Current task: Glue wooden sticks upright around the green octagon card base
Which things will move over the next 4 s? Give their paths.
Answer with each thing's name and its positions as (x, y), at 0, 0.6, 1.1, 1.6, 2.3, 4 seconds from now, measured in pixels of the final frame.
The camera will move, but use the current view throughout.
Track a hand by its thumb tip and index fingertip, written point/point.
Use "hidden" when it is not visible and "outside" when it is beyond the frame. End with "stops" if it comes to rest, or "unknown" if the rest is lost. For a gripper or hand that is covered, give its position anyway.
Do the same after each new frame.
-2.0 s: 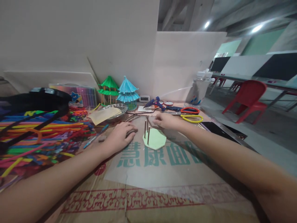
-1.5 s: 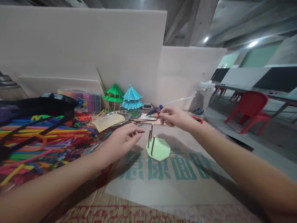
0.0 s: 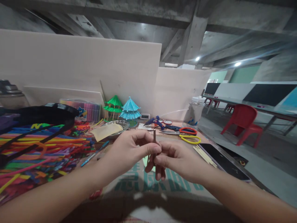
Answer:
brown wooden stick: (155, 141) (152, 144) (149, 137) (155, 148) (153, 143) (133, 115)
left hand: (161, 147)/(153, 153) (156, 129)/(152, 139) (155, 128)/(149, 140) (157, 132)/(151, 164) (155, 128)/(151, 147) (134, 110)/(132, 115)
right hand: (150, 159)/(152, 164) (151, 158)/(149, 156) (149, 162)/(149, 159) (155, 154)/(151, 161) (155, 151)/(152, 156) unknown

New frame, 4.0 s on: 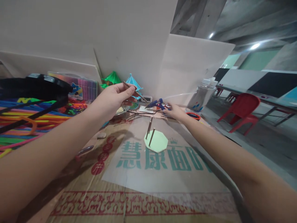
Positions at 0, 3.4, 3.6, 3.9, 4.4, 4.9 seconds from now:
brown wooden stick: (136, 93) (141, 98) (136, 93) (137, 92) (139, 96) (139, 96)
blue hot glue gun: hidden (171, 104) (167, 106) (158, 104) stops
left hand: (138, 86)/(135, 93) (134, 85)/(133, 93) (138, 78)/(133, 92) (139, 77)/(133, 92) (138, 83)/(137, 93) (141, 84)/(138, 94)

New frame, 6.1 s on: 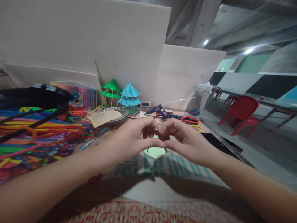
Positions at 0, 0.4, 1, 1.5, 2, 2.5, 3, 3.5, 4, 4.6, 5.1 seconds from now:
brown wooden stick: (161, 139) (170, 134) (161, 144) (159, 146) (159, 146) (159, 147) stops
left hand: (164, 140)/(156, 136) (149, 154)/(142, 122) (151, 154)/(150, 130) (150, 154)/(150, 133) (150, 154)/(151, 134) (151, 155)/(152, 135) (151, 155)/(154, 135) (151, 155)/(152, 135) (151, 155)/(153, 135) (150, 155)/(154, 135) (152, 157)/(152, 134)
right hand: (162, 141)/(160, 134) (168, 129)/(170, 134) (160, 141)/(162, 147) (158, 144)/(159, 149) (157, 144)/(159, 149) (157, 145)/(158, 149) (156, 145)/(158, 150) (155, 146)/(158, 151) (155, 145)/(158, 151) (160, 146)/(155, 138) (158, 145)/(157, 141)

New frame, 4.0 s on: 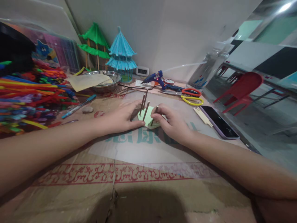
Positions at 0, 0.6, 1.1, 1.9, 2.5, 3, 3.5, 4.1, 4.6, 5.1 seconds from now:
left hand: (147, 124)/(149, 104) (146, 124)/(151, 104) (147, 126)/(149, 104) (147, 122)/(145, 99) (146, 120)/(153, 104) (147, 126)/(147, 93) (147, 128)/(153, 104) stops
right hand: (152, 114)/(154, 120) (158, 114)/(152, 104) (156, 114)/(154, 109) (156, 113)/(159, 119) (155, 113)/(160, 120) (154, 113)/(159, 120) (154, 114)/(157, 119) (159, 115)/(154, 104) (153, 116)/(156, 122) (156, 116)/(153, 112)

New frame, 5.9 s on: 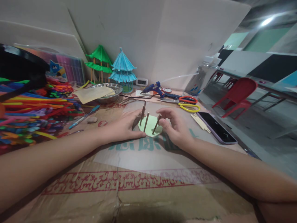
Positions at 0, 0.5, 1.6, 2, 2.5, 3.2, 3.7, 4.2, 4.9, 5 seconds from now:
right hand: (159, 119)/(157, 114) (159, 121)/(155, 113) (152, 125)/(156, 128) (151, 126)/(156, 129) (151, 127)/(153, 126) (163, 122)/(158, 115) (158, 117)/(155, 114) (155, 120)/(155, 121) (156, 119)/(154, 118) (159, 116)/(156, 115)

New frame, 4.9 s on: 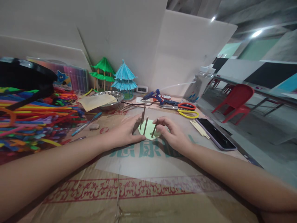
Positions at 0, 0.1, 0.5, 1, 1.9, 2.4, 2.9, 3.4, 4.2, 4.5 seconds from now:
right hand: (156, 126)/(154, 125) (158, 122)/(156, 121) (158, 121)/(156, 121) (154, 128)/(155, 131) (161, 125)/(157, 118) (157, 123)/(154, 118) (157, 123)/(154, 118) (159, 119)/(155, 118) (161, 118)/(155, 120) (155, 126)/(154, 128)

